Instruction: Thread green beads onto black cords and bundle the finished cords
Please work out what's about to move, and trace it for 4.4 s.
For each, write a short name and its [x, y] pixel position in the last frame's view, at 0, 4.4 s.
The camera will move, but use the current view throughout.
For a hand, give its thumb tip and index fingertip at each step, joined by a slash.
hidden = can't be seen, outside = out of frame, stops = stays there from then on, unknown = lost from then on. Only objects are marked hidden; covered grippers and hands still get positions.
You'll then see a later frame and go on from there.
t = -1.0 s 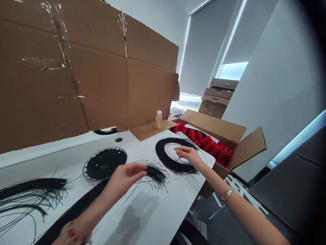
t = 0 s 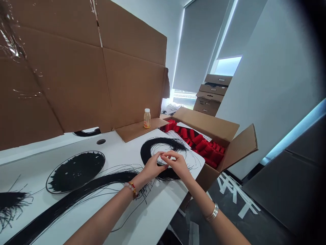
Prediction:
single black cord: [153, 178] outside
right hand: [162, 155]/[161, 155] outside

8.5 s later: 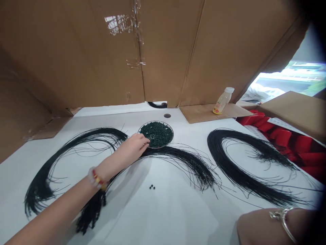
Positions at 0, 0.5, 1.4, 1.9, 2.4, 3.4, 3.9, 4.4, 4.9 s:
single black cord: hidden hidden [155, 177] [147, 196] [151, 200] [156, 199] [150, 191] [150, 189] [148, 187]
green bead: hidden hidden [122, 128] [123, 141] [127, 145] [131, 148] [128, 143] stops
left hand: [149, 147]/[151, 149] [153, 140]/[152, 136] [124, 129]/[128, 134] [125, 141]/[128, 147] [127, 145]/[132, 151] [126, 149]/[137, 151] [121, 144]/[128, 145] [119, 143]/[126, 143] [121, 144]/[129, 145]

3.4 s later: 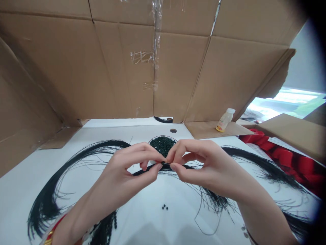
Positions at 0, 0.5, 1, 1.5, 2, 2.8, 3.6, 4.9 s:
single black cord: [197, 214] [192, 206] [191, 205] [187, 203] [191, 201] [187, 204] [187, 206] [182, 205]
green bead: [163, 163] [160, 159] [159, 158] [160, 157] [156, 152] [157, 153] [159, 156] hidden
left hand: [156, 164]/[171, 167] [152, 159]/[163, 161] [151, 158]/[162, 159] [153, 159]/[163, 161] [157, 153]/[159, 149] [159, 154]/[157, 148] [158, 156]/[160, 154] [158, 155]/[157, 147]
right hand: [173, 169]/[179, 173] [166, 163]/[176, 169] [164, 161]/[174, 166] [161, 161]/[168, 165] [165, 155]/[174, 163] [162, 160]/[175, 166] [164, 162]/[177, 169] [161, 160]/[173, 159]

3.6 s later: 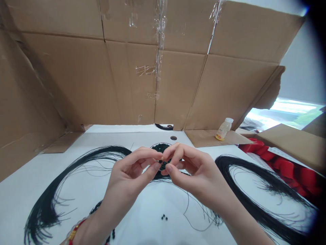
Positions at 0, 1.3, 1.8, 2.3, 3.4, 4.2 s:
single black cord: [186, 210] [181, 209] [183, 210] [188, 205] [223, 193] [218, 198]
left hand: [160, 163]/[162, 160] [159, 161]/[159, 154] [157, 157]/[158, 165] [159, 160]/[161, 166] [164, 215]/[166, 226] unknown
right hand: [166, 169]/[177, 175] [162, 166]/[174, 165] [164, 163]/[168, 168] [166, 158]/[170, 167] [210, 136]/[214, 142] [195, 144]/[195, 149]

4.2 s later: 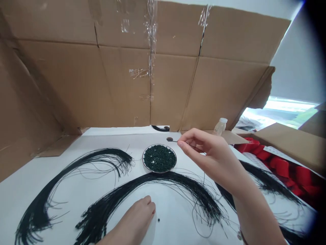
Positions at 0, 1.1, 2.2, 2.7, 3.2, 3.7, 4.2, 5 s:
single black cord: [200, 197] [173, 210] [173, 213] [172, 213] [172, 213] [172, 215] [170, 212] [172, 217]
right hand: [180, 145]/[181, 150] [156, 162]/[162, 170] [157, 165]/[166, 175] [158, 165]/[164, 173] [157, 167]/[165, 174] [157, 168]/[164, 175] [154, 159]/[159, 169] [156, 167]/[165, 176]

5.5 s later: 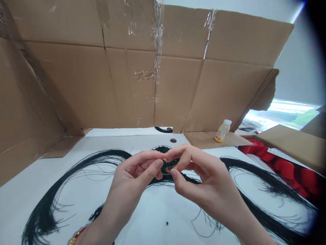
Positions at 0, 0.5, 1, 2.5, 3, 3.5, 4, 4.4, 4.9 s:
single black cord: [194, 220] [191, 209] [212, 224] [189, 211] [191, 215] [190, 216] [192, 219] [192, 213] [198, 208]
green bead: [167, 223] [167, 223] [167, 223] [160, 162] [163, 165] [162, 165] [163, 168] [166, 166] hidden
left hand: [164, 159]/[165, 158] [165, 158]/[164, 163] [167, 172]/[167, 169] [162, 163]/[160, 162] [163, 165]/[164, 162] [163, 166]/[161, 165] [164, 167]/[162, 167] [165, 168]/[166, 169] [153, 154]/[151, 166]
right hand: [172, 173]/[183, 179] [169, 163]/[170, 168] [178, 172]/[182, 177] [168, 165]/[177, 173] [167, 166]/[177, 175] [166, 172]/[176, 178] [168, 175]/[176, 180] [167, 170]/[171, 173] [171, 163]/[175, 169]

